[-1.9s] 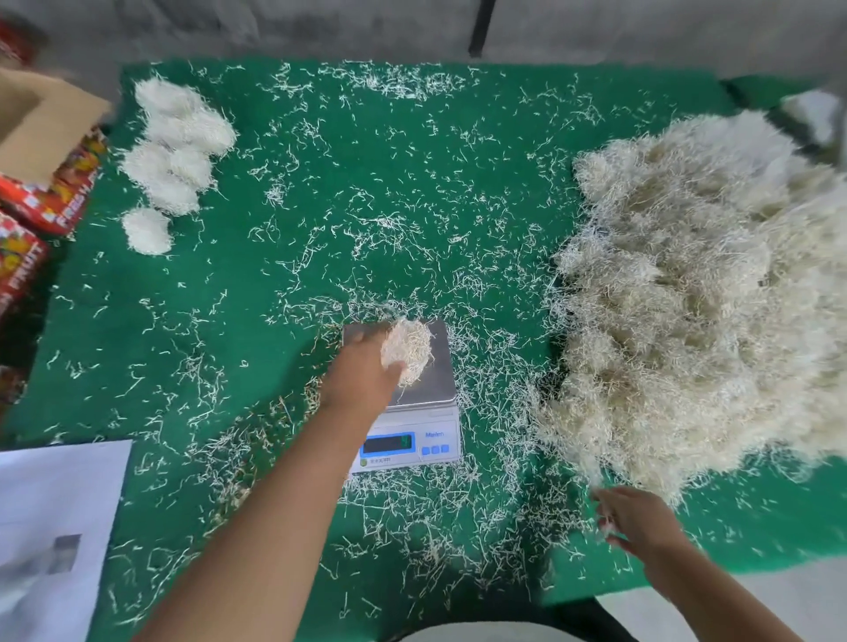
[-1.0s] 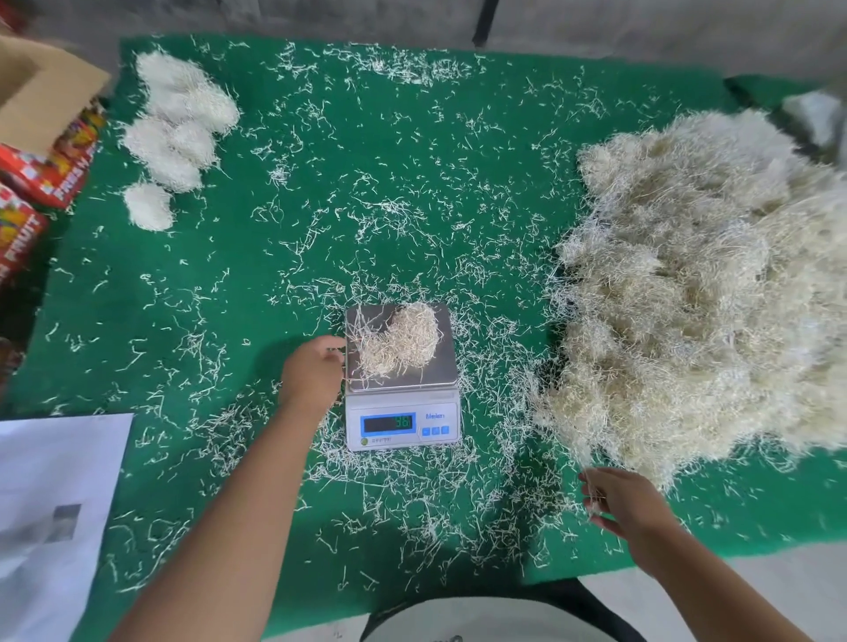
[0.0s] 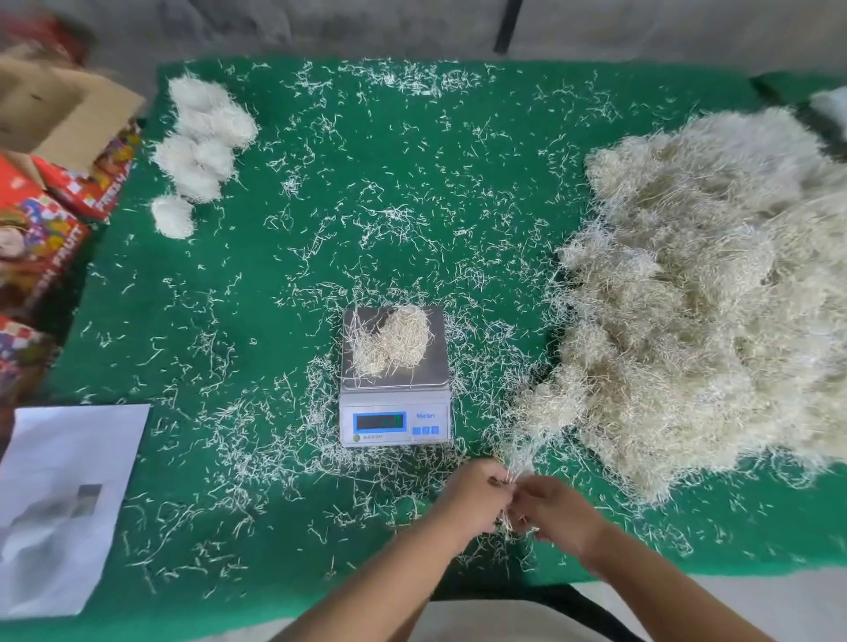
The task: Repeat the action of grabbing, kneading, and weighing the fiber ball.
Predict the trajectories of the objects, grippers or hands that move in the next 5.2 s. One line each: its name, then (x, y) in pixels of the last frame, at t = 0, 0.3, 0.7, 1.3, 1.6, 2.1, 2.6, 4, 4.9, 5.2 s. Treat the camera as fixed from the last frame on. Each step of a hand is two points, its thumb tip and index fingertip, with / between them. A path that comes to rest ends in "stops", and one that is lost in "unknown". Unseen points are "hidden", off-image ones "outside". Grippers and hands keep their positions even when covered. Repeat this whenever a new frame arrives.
white fiber ball: (400, 339) (400, 339) (400, 339) (400, 339) (400, 339) (400, 339) (400, 339) (494, 407) (528, 453) (538, 466)
left hand: (508, 487)/(506, 472) (490, 495)/(486, 475) (449, 513)/(450, 535) (292, 359)/(304, 362) (379, 353)/(381, 330) (284, 403)/(263, 395) (438, 355)/(407, 286) (517, 408)/(525, 379) (651, 389)/(693, 408) (684, 426)/(668, 449)
right hand: (517, 505)/(514, 520) (513, 489)/(507, 506) (526, 453)/(511, 452) (582, 471)/(580, 502) (591, 471)/(588, 492) (629, 449)/(630, 463) (635, 525)/(633, 534) (553, 353)/(475, 376) (669, 384)/(634, 338) (598, 454)/(570, 450)

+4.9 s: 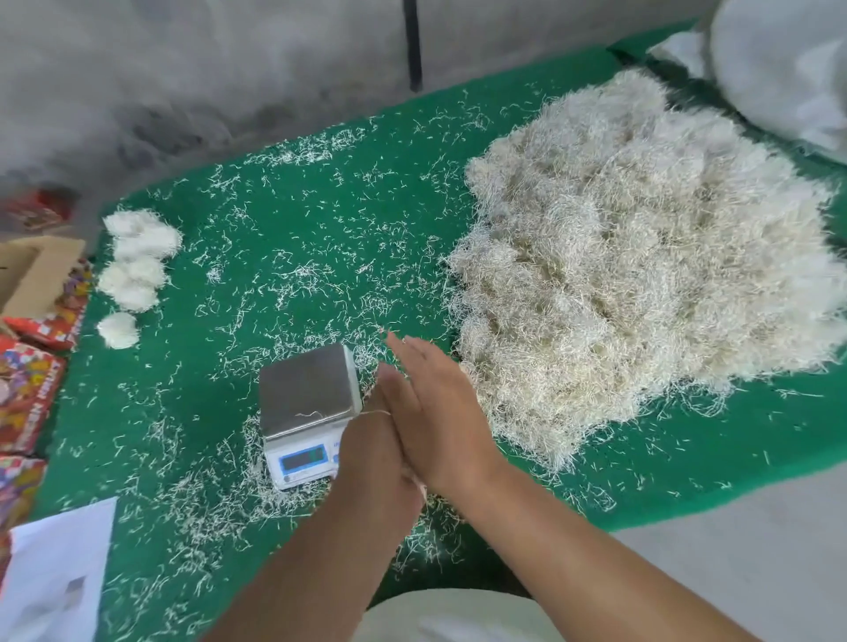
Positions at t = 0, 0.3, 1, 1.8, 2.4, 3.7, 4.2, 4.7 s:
white fiber ball: (413, 451) (434, 460) (387, 478) (392, 427) (352, 365) (370, 391) (325, 367) (304, 391)
left hand: (402, 374)/(425, 381) (454, 395)/(455, 418) (388, 426)/(404, 431) (404, 366)/(428, 387) (375, 335)/(382, 355) (227, 514)/(208, 496) stops
right hand: (386, 368)/(392, 335) (434, 437)/(421, 440) (421, 436)/(419, 452) (412, 416)/(409, 404) (377, 385)/(329, 403) (353, 400)/(348, 396) (314, 386)/(316, 353) (301, 416)/(311, 375)

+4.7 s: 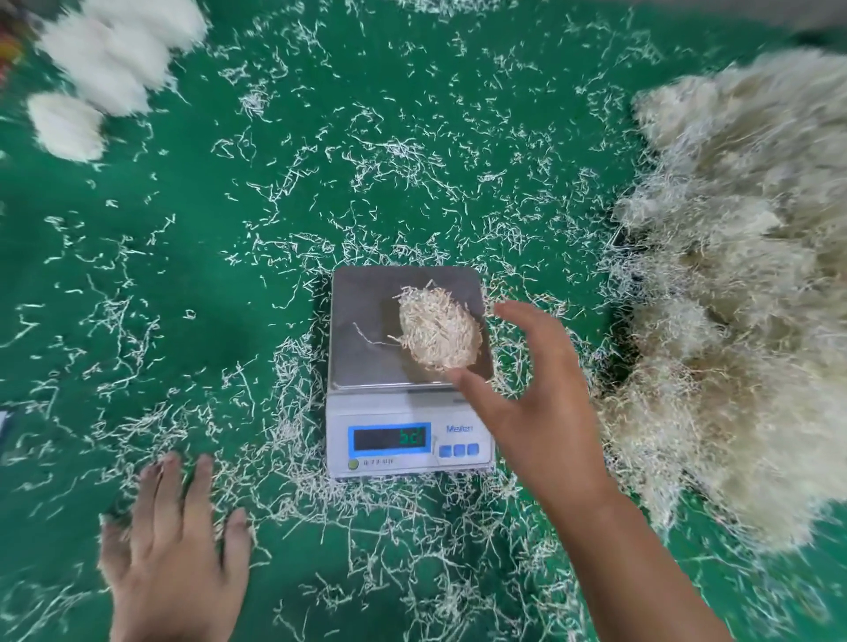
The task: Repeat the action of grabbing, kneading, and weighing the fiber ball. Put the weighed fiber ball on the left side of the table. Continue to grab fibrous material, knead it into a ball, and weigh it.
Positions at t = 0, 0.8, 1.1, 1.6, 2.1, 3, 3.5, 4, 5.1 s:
white fiber ball: (437, 328) (437, 328) (437, 328) (399, 300) hidden hidden (30, 161) stops
right hand: (454, 375)/(493, 305) (528, 428)/(545, 388) (510, 414)/(533, 369) (377, 322)/(399, 268) unknown

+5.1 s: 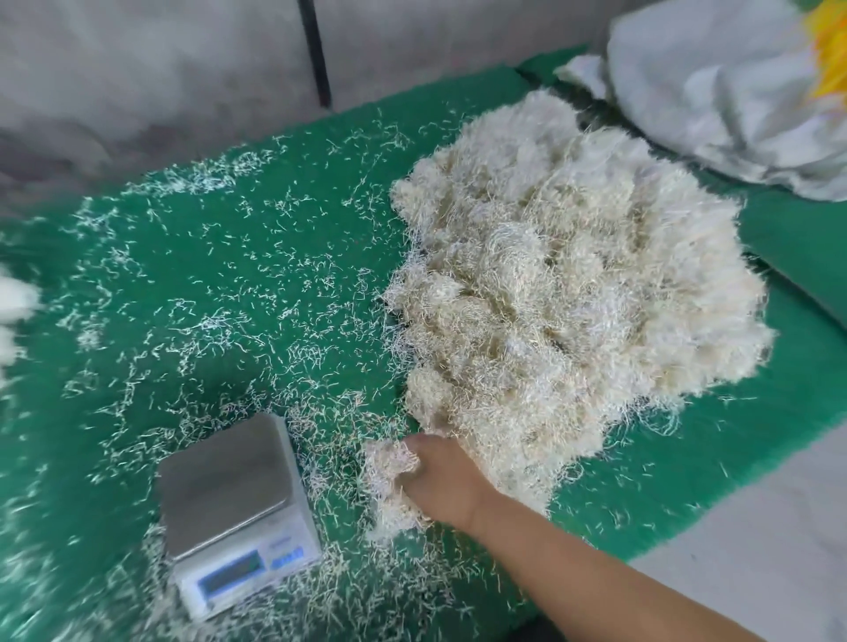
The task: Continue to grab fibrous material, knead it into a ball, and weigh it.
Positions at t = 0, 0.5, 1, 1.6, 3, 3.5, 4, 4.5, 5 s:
white fiber ball: hidden (398, 473) (415, 442) (443, 426) (356, 534) (417, 517) (377, 541) (413, 568) (422, 545)

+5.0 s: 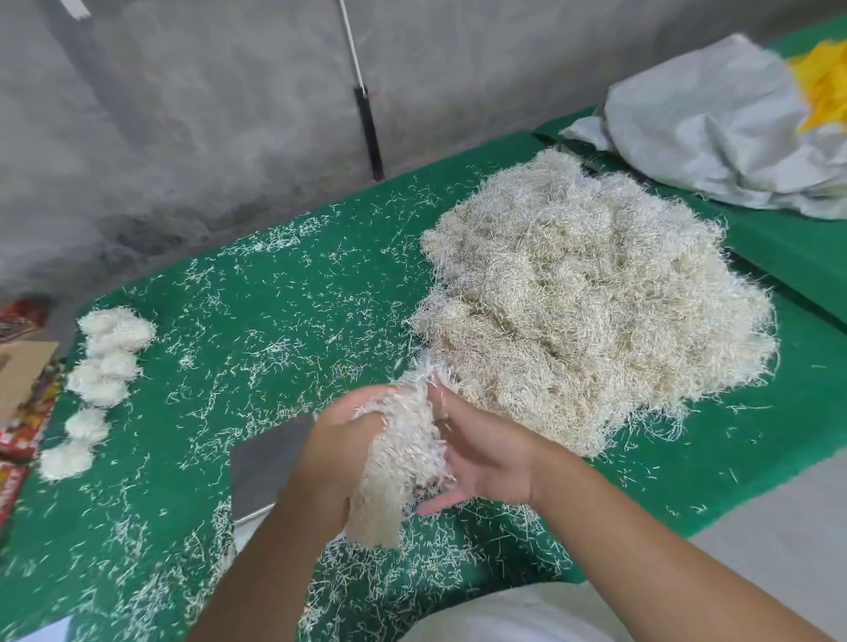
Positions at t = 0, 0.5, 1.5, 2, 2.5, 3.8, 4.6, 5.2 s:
white fiber ball: (398, 457) (275, 460) (369, 375) (419, 330) (405, 400) (302, 593) (268, 468) (268, 468)
left hand: (376, 419)/(397, 387) (250, 404)/(254, 410) (382, 280)/(407, 263) (441, 353)/(400, 324) (420, 359)/(423, 387) (278, 600)/(259, 588) outside outside
right hand: (427, 379)/(393, 417) (476, 306)/(483, 325) (401, 253)/(366, 313) (407, 300)/(368, 308) (352, 367)/(318, 396) (308, 569)/(312, 559) (369, 488)/(367, 493) (401, 466)/(400, 465)

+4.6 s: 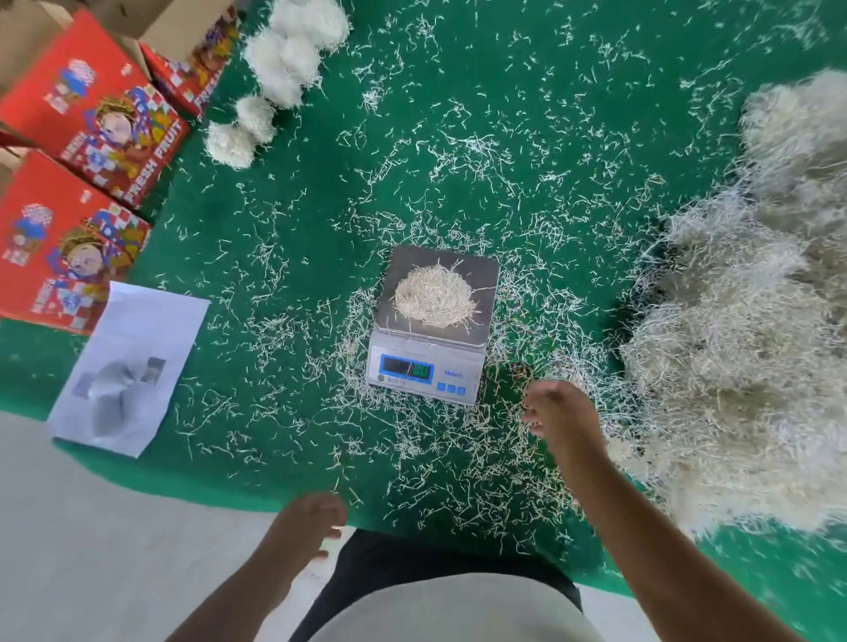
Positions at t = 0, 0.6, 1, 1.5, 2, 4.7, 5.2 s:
white fiber ball: (434, 297) (434, 297) (434, 297) (434, 297) (434, 297) (451, 420) (498, 423)
left hand: (332, 520)/(345, 517) (330, 503)/(338, 506) (324, 512)/(328, 515) (320, 517)/(322, 520) (311, 532)/(312, 539) (469, 366)/(506, 399) (542, 346)/(552, 370)
right hand: (532, 395)/(526, 397) (577, 395)/(573, 390) (546, 411)/(563, 389) (588, 251)/(593, 260) (439, 293)/(443, 279) (467, 377)/(452, 375) (556, 378)/(522, 383)

